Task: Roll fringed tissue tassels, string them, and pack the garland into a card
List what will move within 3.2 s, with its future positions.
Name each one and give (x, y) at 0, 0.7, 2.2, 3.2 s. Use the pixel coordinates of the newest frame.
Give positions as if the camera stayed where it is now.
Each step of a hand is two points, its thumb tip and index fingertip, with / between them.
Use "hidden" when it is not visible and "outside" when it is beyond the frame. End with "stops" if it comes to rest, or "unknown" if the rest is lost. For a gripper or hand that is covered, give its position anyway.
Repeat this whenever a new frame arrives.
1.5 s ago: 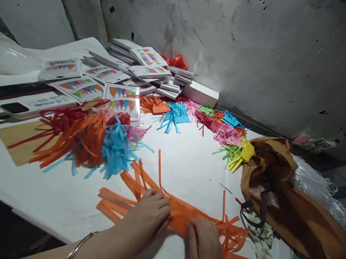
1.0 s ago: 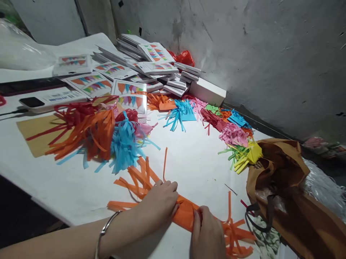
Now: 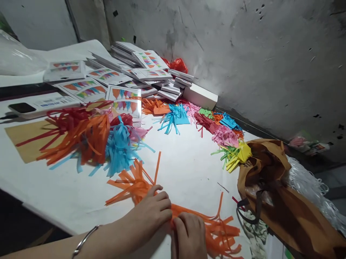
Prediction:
orange fringed tissue tassel: (176, 214) (176, 213) (171, 217) (173, 220)
left hand: (167, 216)/(168, 223) (163, 200)/(160, 206) (161, 205)/(160, 211) (162, 208)/(161, 218)
right hand: (181, 227)/(175, 221) (193, 210)/(191, 211) (186, 219)/(181, 217) (189, 222)/(184, 226)

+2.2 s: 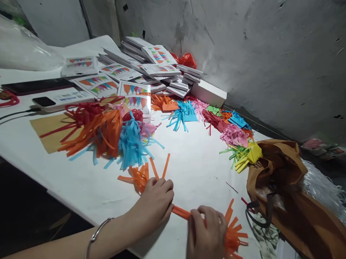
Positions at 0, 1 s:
right hand: (196, 216)/(191, 213) (198, 218)/(193, 222)

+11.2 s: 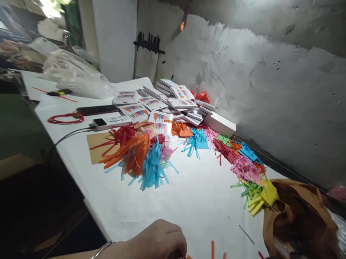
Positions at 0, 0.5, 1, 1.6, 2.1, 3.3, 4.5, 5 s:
orange fringed tissue tassel: hidden (173, 191) (145, 147) stops
thin white ribbon: hidden hidden hidden (248, 230) outside (220, 199) outside (224, 199)
long metal needle: (247, 235) (247, 235) (247, 235) (239, 216) (229, 205) hidden hidden hidden

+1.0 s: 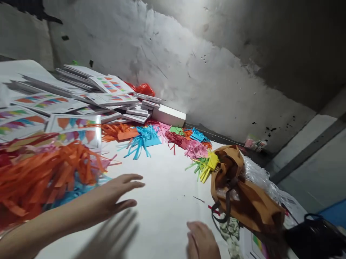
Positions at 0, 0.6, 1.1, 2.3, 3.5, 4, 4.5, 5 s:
thin white ribbon: hidden (198, 200) (251, 167) (166, 191) (174, 245) (169, 190) (163, 254) (129, 233)
long metal needle: (199, 199) (192, 194) (185, 189) hidden hidden hidden hidden (139, 167)
left hand: (136, 196)/(145, 184) (201, 198)/(197, 208) (193, 194)/(191, 194) unknown
right hand: (196, 224)/(189, 218) (200, 201)/(196, 201) (249, 166)/(247, 167) (207, 197)/(206, 188) (161, 248)/(163, 243) (225, 220)/(217, 224) (178, 244)/(178, 228) (195, 193)/(191, 186)

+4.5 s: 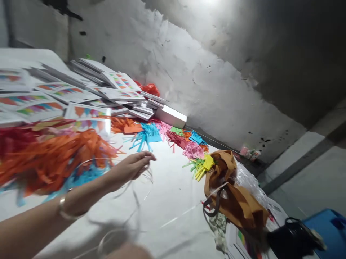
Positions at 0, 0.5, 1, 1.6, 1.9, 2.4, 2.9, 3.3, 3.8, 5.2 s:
thin white ribbon: (162, 226) (133, 210) (150, 171) (161, 187) (156, 182) (152, 181) (164, 186) (163, 187) (167, 183) (164, 177)
long metal needle: hidden (142, 157) (137, 158) (150, 161) (156, 169) (158, 163) (160, 183) (159, 185) (143, 162) (159, 186)
left hand: (156, 157)/(155, 160) (144, 160)/(144, 165) (137, 162)/(139, 167) (149, 165)/(150, 170) (156, 171)/(155, 177) (159, 165)/(158, 174) (161, 190)/(158, 201) (160, 192)/(158, 203) (146, 165)/(143, 173) (157, 188)/(158, 193)
right hand: (173, 223)/(174, 212) (190, 186)/(187, 180) (165, 172)/(165, 177) (195, 180)/(196, 171) (163, 182)/(159, 189) (152, 188)/(151, 190) (168, 178)/(163, 183) (168, 179)/(163, 184) (182, 182)/(188, 191) (164, 191)/(161, 193)

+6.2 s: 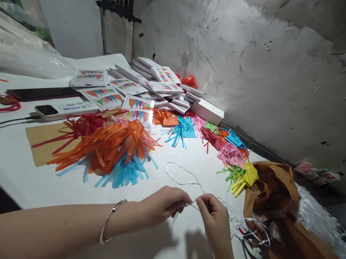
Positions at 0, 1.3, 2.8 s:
thin white ribbon: (199, 187) (210, 204) (232, 237)
long metal needle: (193, 201) (193, 188) hidden
left hand: (185, 204)/(191, 210) (191, 198)/(189, 202) (143, 160)/(143, 162)
right hand: (199, 198)/(197, 206) (222, 194)/(219, 196) (298, 223)/(293, 225)

